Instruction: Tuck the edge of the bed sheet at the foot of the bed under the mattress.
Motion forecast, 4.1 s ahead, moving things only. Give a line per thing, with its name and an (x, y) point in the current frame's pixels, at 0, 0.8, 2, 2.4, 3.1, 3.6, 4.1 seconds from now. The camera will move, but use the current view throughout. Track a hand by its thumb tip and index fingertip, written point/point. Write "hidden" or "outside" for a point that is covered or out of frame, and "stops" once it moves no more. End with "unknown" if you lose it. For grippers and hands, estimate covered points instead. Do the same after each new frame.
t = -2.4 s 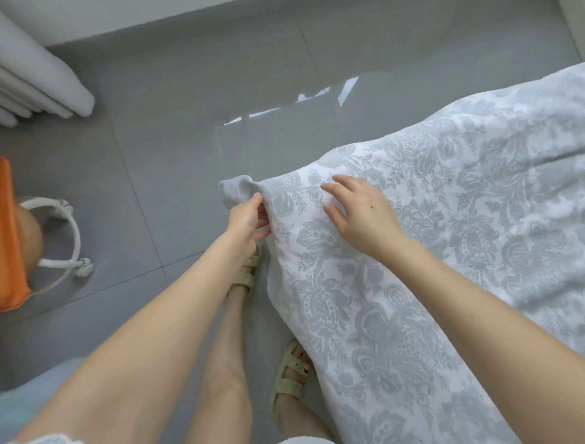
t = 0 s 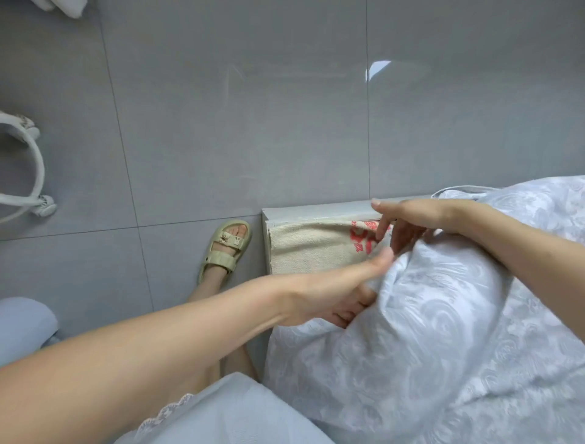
grey and white floral bed sheet: (448, 330) (406, 306) (375, 371) (358, 381) (365, 375) (355, 391) (357, 417)
left hand: (386, 251)/(398, 319) (286, 210)/(319, 243) (268, 340)/(277, 328) (282, 318)/(303, 323) (285, 337)/(308, 329) (268, 398)/(290, 390) (265, 396)/(287, 398)
right hand: (370, 204)/(380, 246) (350, 191)/(347, 223) (240, 318)/(274, 307) (241, 342)/(290, 321) (250, 329)/(293, 319) (238, 324)/(278, 310) (256, 389)/(286, 368)

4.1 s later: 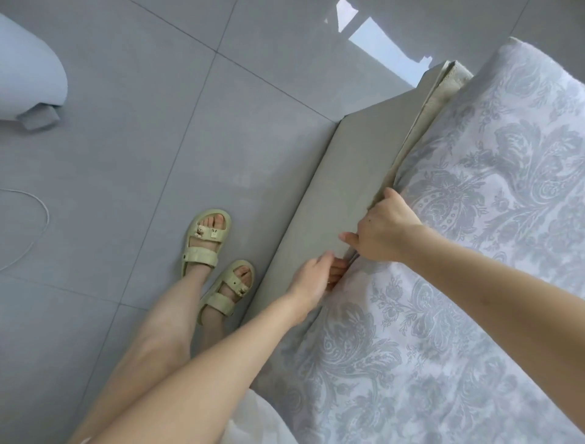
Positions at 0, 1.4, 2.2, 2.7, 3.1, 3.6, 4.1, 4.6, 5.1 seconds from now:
grey and white floral bed sheet: (457, 293) (454, 378) (377, 442) (374, 434) outside (429, 365) (444, 341) (473, 277) (463, 261)
left hand: (331, 250)/(349, 265) (268, 350)/(295, 361) (246, 427)/(265, 431) (241, 412)/(264, 436) (281, 375)/(298, 381) (277, 316)/(290, 327) (318, 264)/(331, 281) (380, 209)/(393, 225) (382, 201)/(382, 222)
right hand: (335, 231)/(362, 235) (276, 366)/(301, 368) (248, 409)/(288, 418) (246, 397)/(276, 377) (293, 359)/(321, 346) (287, 318)/(304, 305) (359, 227)/(369, 231) (358, 196)/(378, 189) (392, 149)/(416, 159)

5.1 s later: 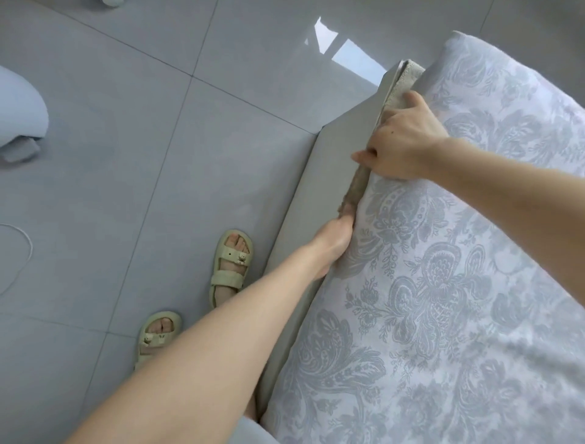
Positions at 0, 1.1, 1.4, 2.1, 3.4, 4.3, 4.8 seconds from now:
grey and white floral bed sheet: (439, 256) outside outside outside outside outside outside
left hand: (351, 202)/(357, 224) outside outside outside outside outside outside
right hand: (354, 149)/(382, 158) (278, 394)/(287, 358) (264, 439)/(275, 407) outside outside outside outside

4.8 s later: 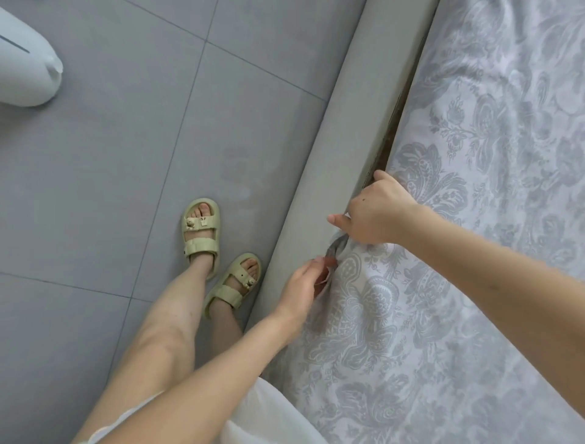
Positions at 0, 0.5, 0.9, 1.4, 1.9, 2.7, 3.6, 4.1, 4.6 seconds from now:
grey and white floral bed sheet: (466, 220) (455, 213) (463, 267) (445, 299) (403, 341) (398, 427) outside outside outside
left hand: (319, 258)/(340, 263) (317, 228)/(337, 266) (344, 248)/(366, 265) (277, 306)/(296, 321) (272, 350)/(292, 353) (273, 378)/(297, 387) outside/(253, 438) (259, 428)/(280, 442) (245, 440)/outside
right hand: (325, 211)/(370, 221) (320, 215)/(348, 214) (346, 205)/(377, 210) (313, 258)/(330, 262) (273, 323)/(306, 332) (270, 330)/(303, 334) outside/(268, 427) (234, 433)/(273, 431) outside/(250, 434)

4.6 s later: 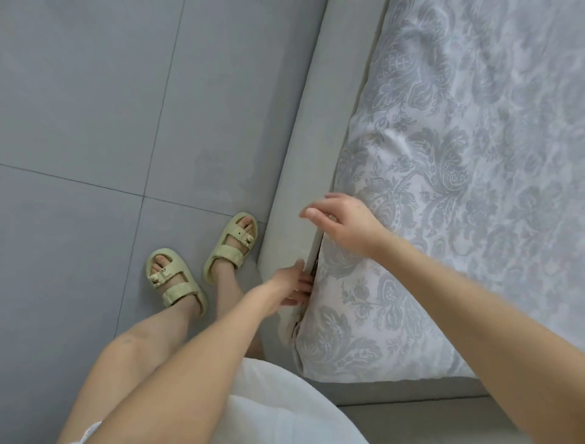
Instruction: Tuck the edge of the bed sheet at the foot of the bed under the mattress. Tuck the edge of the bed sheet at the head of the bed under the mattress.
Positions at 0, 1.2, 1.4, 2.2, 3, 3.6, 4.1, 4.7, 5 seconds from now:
grey and white floral bed sheet: (457, 201) (527, 51) (527, 51) (527, 51) (527, 51) (527, 51) (527, 51) outside outside

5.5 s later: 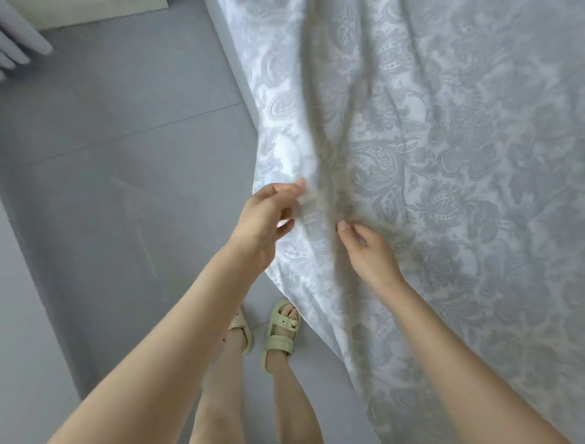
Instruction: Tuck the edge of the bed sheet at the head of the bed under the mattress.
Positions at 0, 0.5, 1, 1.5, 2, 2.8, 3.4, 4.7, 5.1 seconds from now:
grey and white floral bed sheet: (420, 201) (422, 207) (420, 67) (373, 4) outside outside outside outside outside
left hand: (303, 190)/(294, 197) (275, 213)/(265, 215) (194, 78)/(196, 84) outside outside outside outside outside outside
right hand: (340, 222)/(337, 241) (362, 243)/(371, 214) (278, 63)/(300, 51) outside outside outside outside outside outside

